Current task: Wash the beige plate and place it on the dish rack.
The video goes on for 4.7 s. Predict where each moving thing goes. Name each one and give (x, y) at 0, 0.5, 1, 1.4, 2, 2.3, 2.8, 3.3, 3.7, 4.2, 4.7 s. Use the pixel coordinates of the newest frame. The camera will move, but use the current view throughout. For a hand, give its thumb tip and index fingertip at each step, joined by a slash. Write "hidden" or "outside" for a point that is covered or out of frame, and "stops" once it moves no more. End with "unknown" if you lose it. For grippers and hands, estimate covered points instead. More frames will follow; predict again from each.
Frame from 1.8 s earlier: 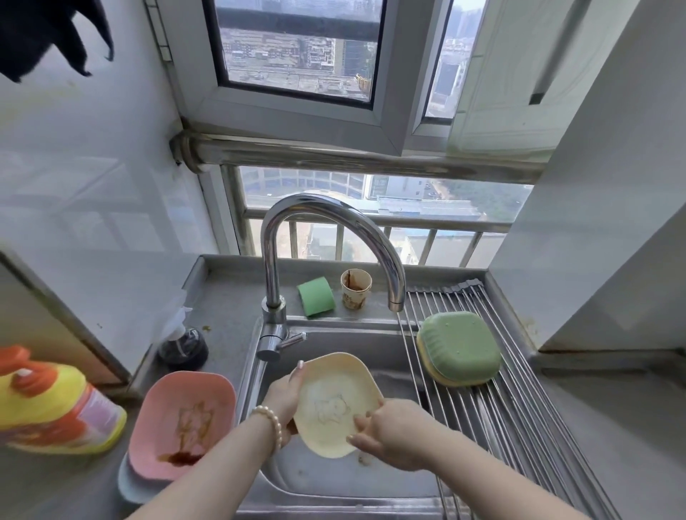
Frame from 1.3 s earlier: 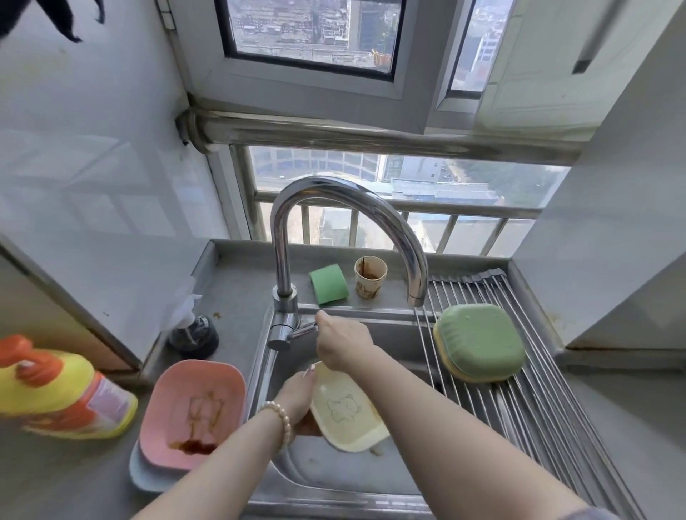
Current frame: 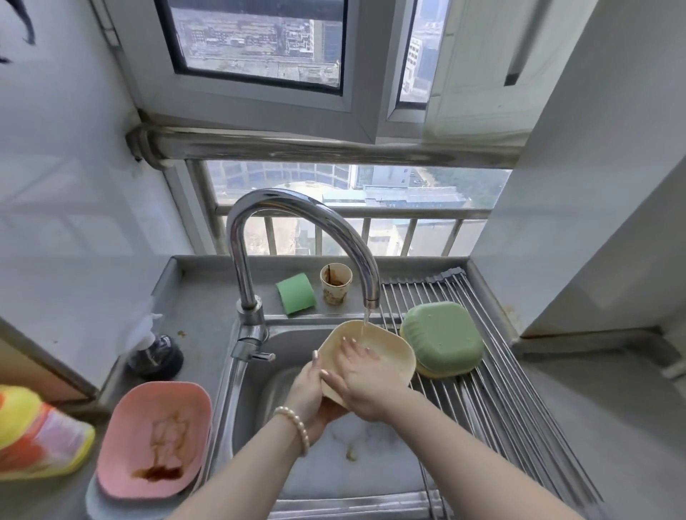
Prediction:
beige square plate: (368, 359) (363, 352) (364, 355) (364, 349) (333, 375) (351, 357) (323, 351) (336, 378) (365, 384) (362, 382) (361, 377)
left hand: (316, 351)/(341, 354) (313, 343)/(349, 353) (319, 353)/(352, 358) (314, 329)/(336, 346) (301, 359)/(312, 365) (331, 318)/(326, 335) (293, 314)/(315, 342) (294, 331)/(310, 353) (348, 324)/(331, 339) (350, 315)/(350, 338) (353, 322)/(339, 322)
right hand: (326, 371)/(338, 342) (321, 383)/(319, 364) (328, 379)/(332, 378) (300, 362)/(318, 332) (351, 407)/(350, 396) (363, 377)/(366, 360) (326, 322)/(342, 300) (323, 339)/(334, 316) (377, 333)/(377, 347) (384, 327)/(378, 337) (374, 324)/(367, 340)

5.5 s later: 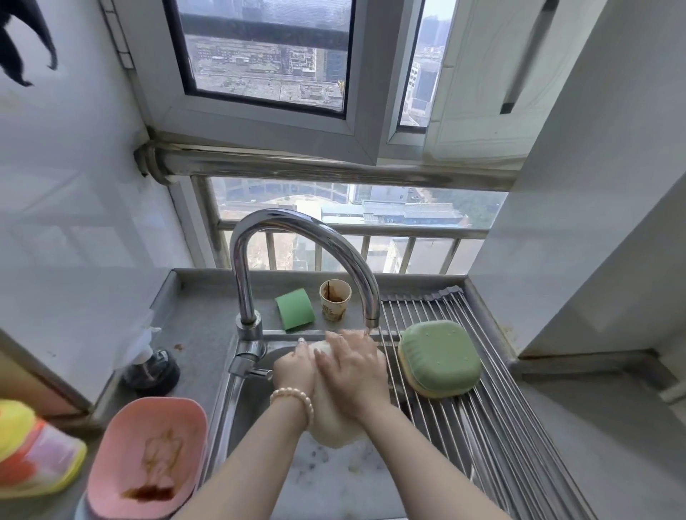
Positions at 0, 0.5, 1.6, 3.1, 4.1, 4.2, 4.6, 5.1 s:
beige square plate: (330, 399) (336, 389) (334, 350) (339, 404) (345, 375) (344, 374) (365, 363) (370, 363)
left hand: (300, 341)/(312, 360) (302, 334)/(314, 353) (317, 323)/(326, 356) (384, 412)/(389, 351) (304, 358)/(321, 374) (303, 355)/(321, 367) (315, 353)/(337, 349) (311, 349)/(335, 342)
right hand: (322, 348)/(328, 341) (330, 330)/(348, 328) (345, 325)/(363, 325) (381, 356)/(366, 363) (312, 424)/(333, 426) (328, 418)/(342, 379) (303, 379)/(316, 343) (302, 367)/(329, 327)

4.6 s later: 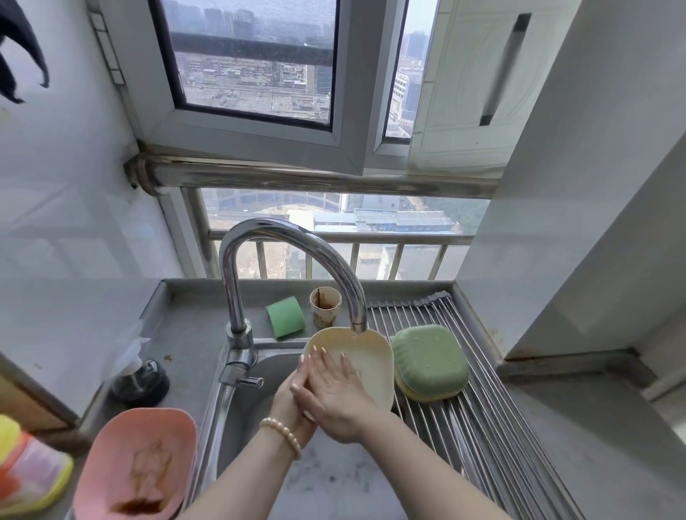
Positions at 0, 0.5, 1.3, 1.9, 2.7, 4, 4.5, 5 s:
beige square plate: (354, 368) (359, 368) (321, 370) (309, 366) (309, 370) (321, 377) (348, 381) (332, 376)
left hand: (305, 360)/(327, 355) (301, 355)/(324, 348) (289, 340)/(305, 352) (319, 395)/(317, 379) (297, 388)/(287, 371) (296, 371)/(291, 358) (304, 371)/(322, 366) (293, 365)/(307, 360)
right hand: (292, 385)/(306, 349) (291, 372)/(319, 334) (331, 431)/(314, 414) (327, 420)/(316, 422) (330, 416)/(320, 418) (305, 423)/(306, 426) (300, 400)/(305, 366) (302, 400)/(328, 365)

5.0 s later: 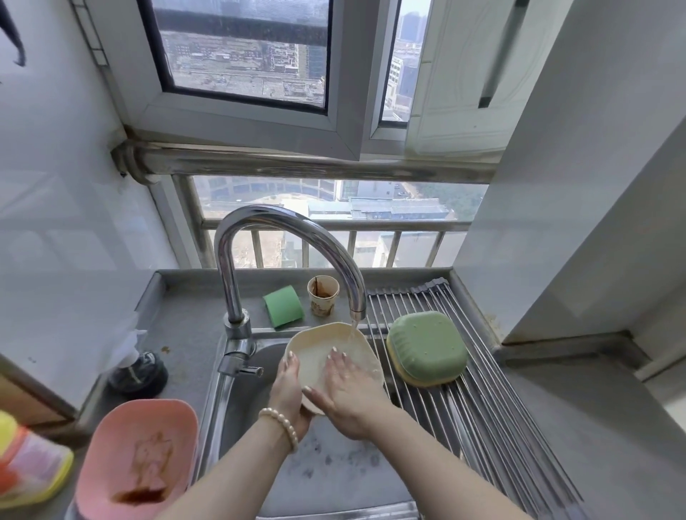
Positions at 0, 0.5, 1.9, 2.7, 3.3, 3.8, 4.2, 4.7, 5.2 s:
beige square plate: (331, 363) (339, 367) (336, 376) (323, 389) (361, 386) (351, 383) (342, 383) (335, 382) (320, 361)
left hand: (292, 354)/(306, 348) (299, 360)/(315, 355) (316, 319)/(316, 355) (301, 333)/(310, 356) (372, 331)/(367, 337) (350, 317)/(344, 328) (342, 316)/(336, 348) (306, 325)/(317, 353) (282, 341)/(308, 362)
right hand: (303, 388)/(327, 353) (301, 372)/(331, 348) (340, 383)/(366, 386) (323, 351)/(335, 330) (394, 323)/(385, 343) (387, 332)/(378, 350) (376, 333)/(368, 353) (327, 323)/(336, 351) (304, 372)/(321, 333)

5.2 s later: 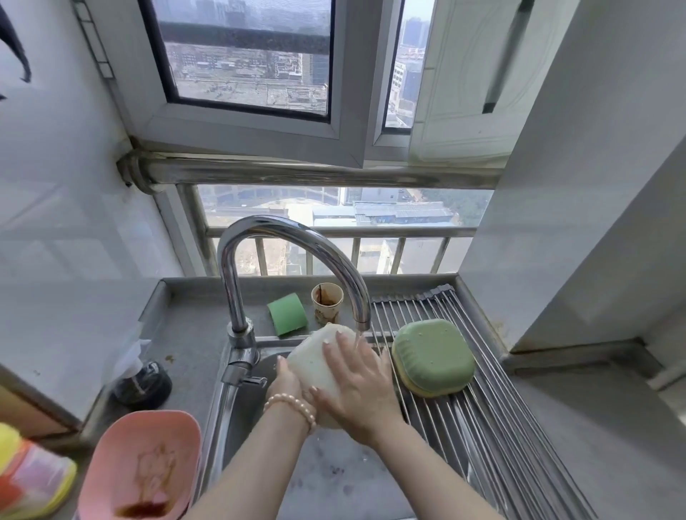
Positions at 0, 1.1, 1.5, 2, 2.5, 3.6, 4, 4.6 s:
beige square plate: (325, 371) (333, 382) (345, 395) (338, 382) (345, 396) (353, 391) (367, 396) (361, 368)
left hand: (286, 351)/(313, 372) (316, 343)/(315, 361) (303, 359)/(314, 376) (312, 343)/(312, 369) (298, 354)/(300, 373) (354, 347)/(324, 360) (350, 370)/(357, 380) (326, 348)/(348, 367)
right hand: (308, 384)/(325, 342) (335, 333)/(357, 336) (348, 332)/(356, 355) (328, 340)/(342, 351) (373, 336)/(363, 337) (382, 329)/(375, 358) (385, 358)/(401, 398) (348, 390)/(375, 342)

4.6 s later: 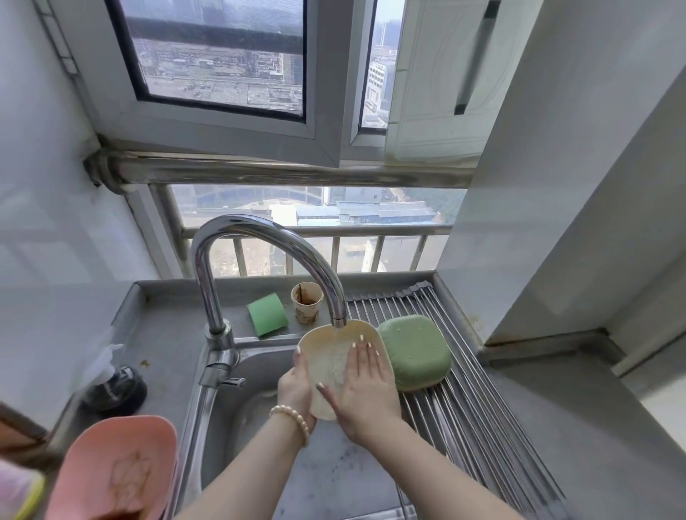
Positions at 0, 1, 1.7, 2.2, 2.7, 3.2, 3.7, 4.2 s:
beige square plate: (340, 366) (322, 349) (296, 367) (309, 363) (308, 363) (311, 367) (311, 380) (344, 370)
left hand: (305, 347)/(328, 365) (286, 336)/(322, 345) (275, 366)/(287, 371) (288, 374)/(294, 373) (310, 383)/(311, 373) (302, 384)/(312, 377) (288, 367)/(294, 355) (297, 362)/(325, 360)
right hand: (326, 386)/(353, 339) (316, 414)/(291, 397) (336, 394)/(327, 354) (313, 423)/(322, 427) (322, 427)/(308, 422) (343, 432)/(333, 421) (322, 394)/(327, 373) (293, 391)/(294, 358)

